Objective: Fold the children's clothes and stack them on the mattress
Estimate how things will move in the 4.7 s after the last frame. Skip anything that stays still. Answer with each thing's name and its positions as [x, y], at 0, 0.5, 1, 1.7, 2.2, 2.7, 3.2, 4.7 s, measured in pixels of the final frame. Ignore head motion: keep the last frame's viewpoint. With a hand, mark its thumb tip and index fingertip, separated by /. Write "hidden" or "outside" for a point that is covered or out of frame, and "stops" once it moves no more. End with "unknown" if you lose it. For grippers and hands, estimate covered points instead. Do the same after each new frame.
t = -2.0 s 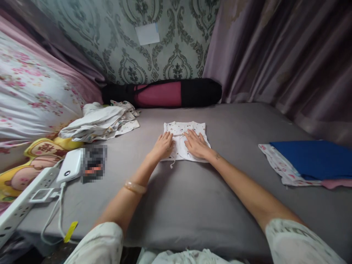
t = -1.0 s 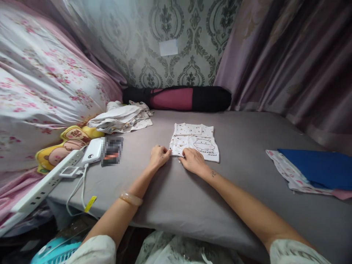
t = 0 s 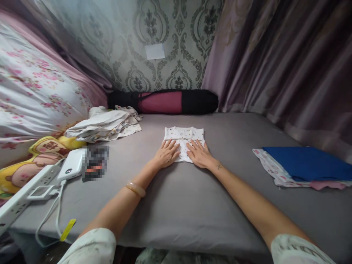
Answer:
left hand: [178, 153]/[179, 146] [175, 156]/[175, 147] [167, 162]/[168, 158] [164, 157]/[169, 157] [165, 156]/[168, 153] [161, 158]/[170, 156] [163, 157]/[166, 155] [167, 135]/[166, 140]
right hand: [188, 152]/[187, 144] [193, 154]/[192, 145] [203, 163]/[200, 159] [208, 159]/[201, 157] [208, 157]/[199, 154] [212, 158]/[201, 158] [216, 161]/[206, 157] [203, 136]/[204, 137]

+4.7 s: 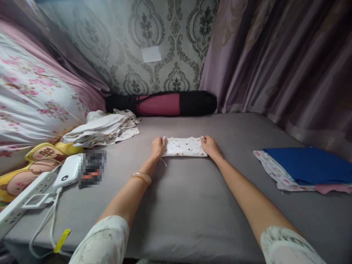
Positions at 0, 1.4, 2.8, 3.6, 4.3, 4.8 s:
left hand: [165, 139]/[164, 143] [183, 146]/[182, 142] [172, 145]/[167, 139] [161, 138]/[161, 135] [155, 136]/[159, 136] [154, 135]/[159, 137]
right hand: [202, 139]/[203, 139] [185, 147]/[183, 140] [195, 145]/[197, 138] [179, 146]/[180, 140] [171, 146]/[172, 141] [164, 145]/[166, 139]

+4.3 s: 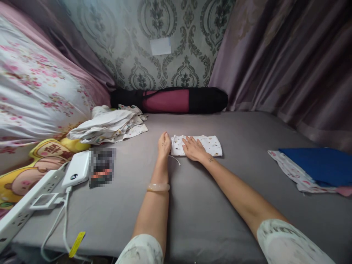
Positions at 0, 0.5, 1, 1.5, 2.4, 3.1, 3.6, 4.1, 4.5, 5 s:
white patterned baby top: [196, 145] [196, 145] [196, 145] [196, 145] [196, 145] [194, 146] [195, 146] [197, 145] [200, 135] [198, 153]
left hand: [166, 134]/[170, 133] [165, 133]/[170, 135] [168, 132]/[173, 136] [191, 143]/[190, 138] [187, 143]/[179, 137] [180, 140]/[179, 140] [176, 141]/[177, 139] [177, 135]/[177, 132] [176, 129]/[178, 128] [174, 161]/[180, 161]
right hand: [183, 145]/[183, 139] [176, 143]/[176, 137] [168, 149]/[169, 137] [193, 147]/[190, 140] [200, 144]/[202, 137] [206, 140]/[205, 139] [210, 141]/[208, 138] [214, 137]/[211, 133] [223, 132]/[216, 131] [227, 162]/[217, 164]

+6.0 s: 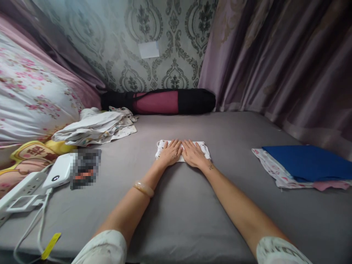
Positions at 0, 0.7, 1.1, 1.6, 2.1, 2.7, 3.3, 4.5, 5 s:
left hand: [181, 149]/[180, 142] [177, 149]/[172, 142] [173, 148]/[168, 142] [160, 137]/[164, 135] [151, 135]/[156, 134] [152, 135]/[156, 133] [167, 139]/[169, 136] [176, 149]/[175, 143] unknown
right hand: [184, 150]/[183, 142] [189, 149]/[194, 142] [192, 148]/[199, 142] [175, 149]/[175, 141] [161, 146]/[163, 140] [158, 153]/[158, 140] [171, 149]/[173, 141] [190, 147]/[190, 142] [202, 151]/[204, 149]

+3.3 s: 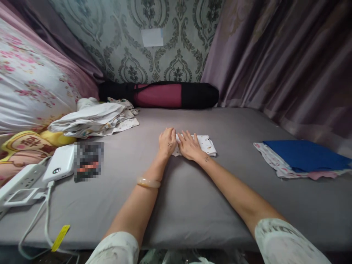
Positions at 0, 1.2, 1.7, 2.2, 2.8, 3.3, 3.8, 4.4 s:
white patterned baby top: [191, 145] [188, 146] [188, 146] [190, 146] [263, 145] [317, 151] [314, 153] [301, 153]
left hand: [173, 131]/[175, 129] [182, 142]/[180, 136] unknown
right hand: [178, 142]/[178, 134] [196, 140]/[195, 135] [208, 144]/[209, 142] [208, 147]/[208, 146] [283, 146]/[284, 147] [349, 150]/[342, 148] [342, 147]/[337, 143] [328, 147]/[329, 145]

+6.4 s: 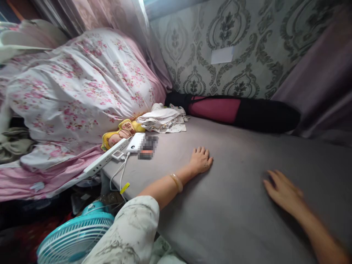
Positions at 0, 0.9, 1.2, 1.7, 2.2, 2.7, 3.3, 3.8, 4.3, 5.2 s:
plain pinkish-white baby shirt: [158, 116] [163, 114] [163, 115] [164, 114] [170, 118] [195, 136] [209, 143] [262, 161] [237, 184] [232, 180]
left hand: [213, 159]/[209, 153] [159, 120]/[159, 120] [159, 119]/[158, 120] [160, 116]/[160, 111] [185, 120]/[184, 118] [215, 150]/[217, 149] [216, 163]/[215, 150] [209, 140]/[210, 140] [219, 159]/[210, 164] [210, 162]/[206, 162]
right hand: [257, 176]/[254, 166] [212, 170]/[212, 161] [212, 170]/[212, 161] unknown

